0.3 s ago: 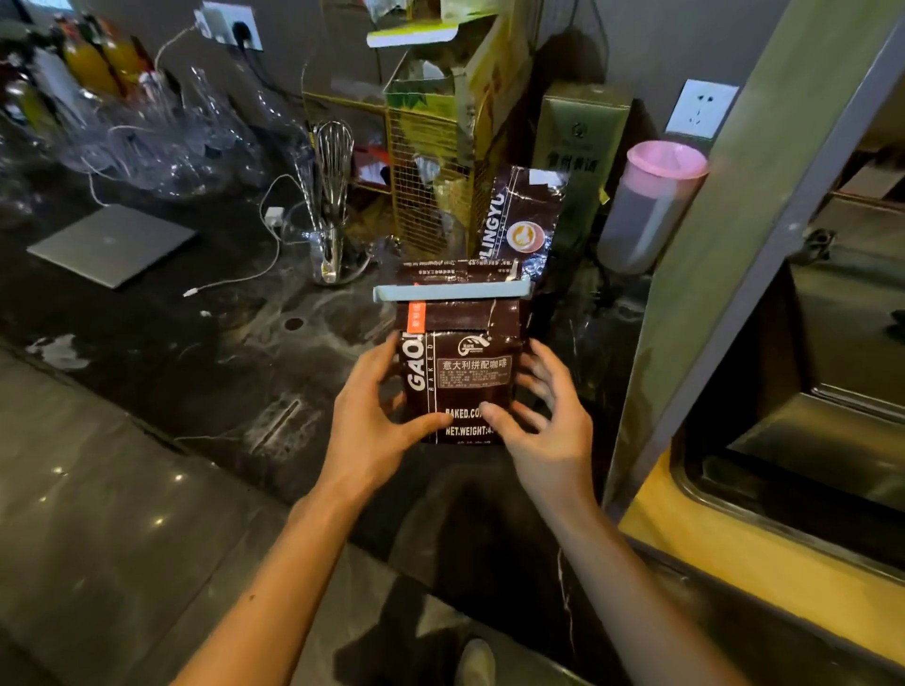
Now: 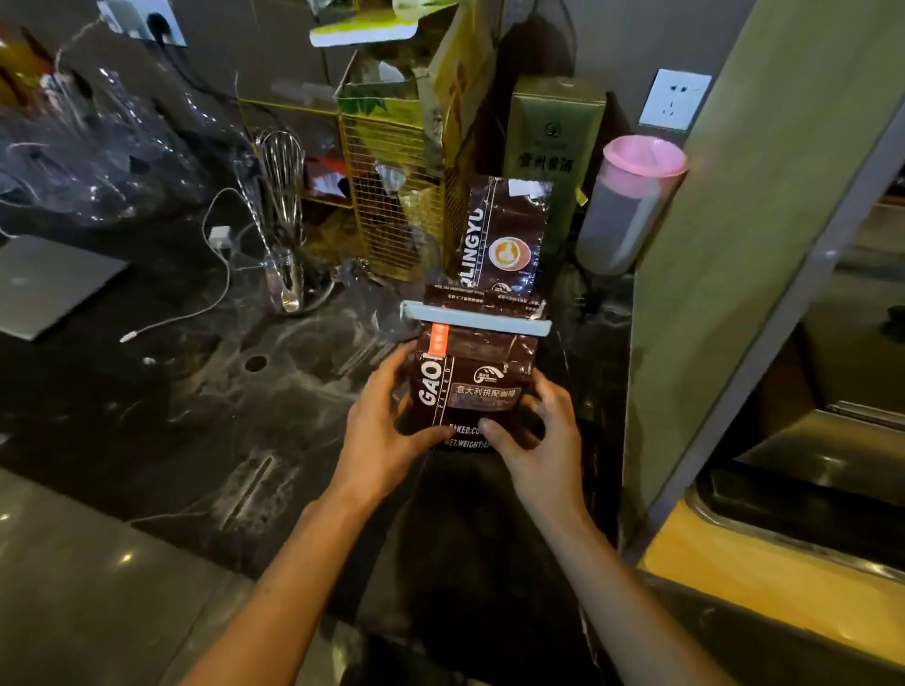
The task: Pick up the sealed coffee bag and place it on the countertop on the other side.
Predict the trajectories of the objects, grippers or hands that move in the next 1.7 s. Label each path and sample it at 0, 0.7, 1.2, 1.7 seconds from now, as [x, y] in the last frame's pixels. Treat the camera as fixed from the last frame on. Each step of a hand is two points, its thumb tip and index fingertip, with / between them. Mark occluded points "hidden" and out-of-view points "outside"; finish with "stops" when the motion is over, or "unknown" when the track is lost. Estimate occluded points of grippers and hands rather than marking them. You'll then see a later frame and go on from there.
brown coffee bag with blue clip: [474, 369] [473, 348] stops
left hand: [453, 434]/[421, 344] [455, 388]/[447, 332] [465, 387]/[452, 330] [461, 367]/[448, 325]
right hand: [482, 421]/[523, 364] [475, 372]/[515, 345] [483, 372]/[523, 351] [489, 373]/[523, 355]

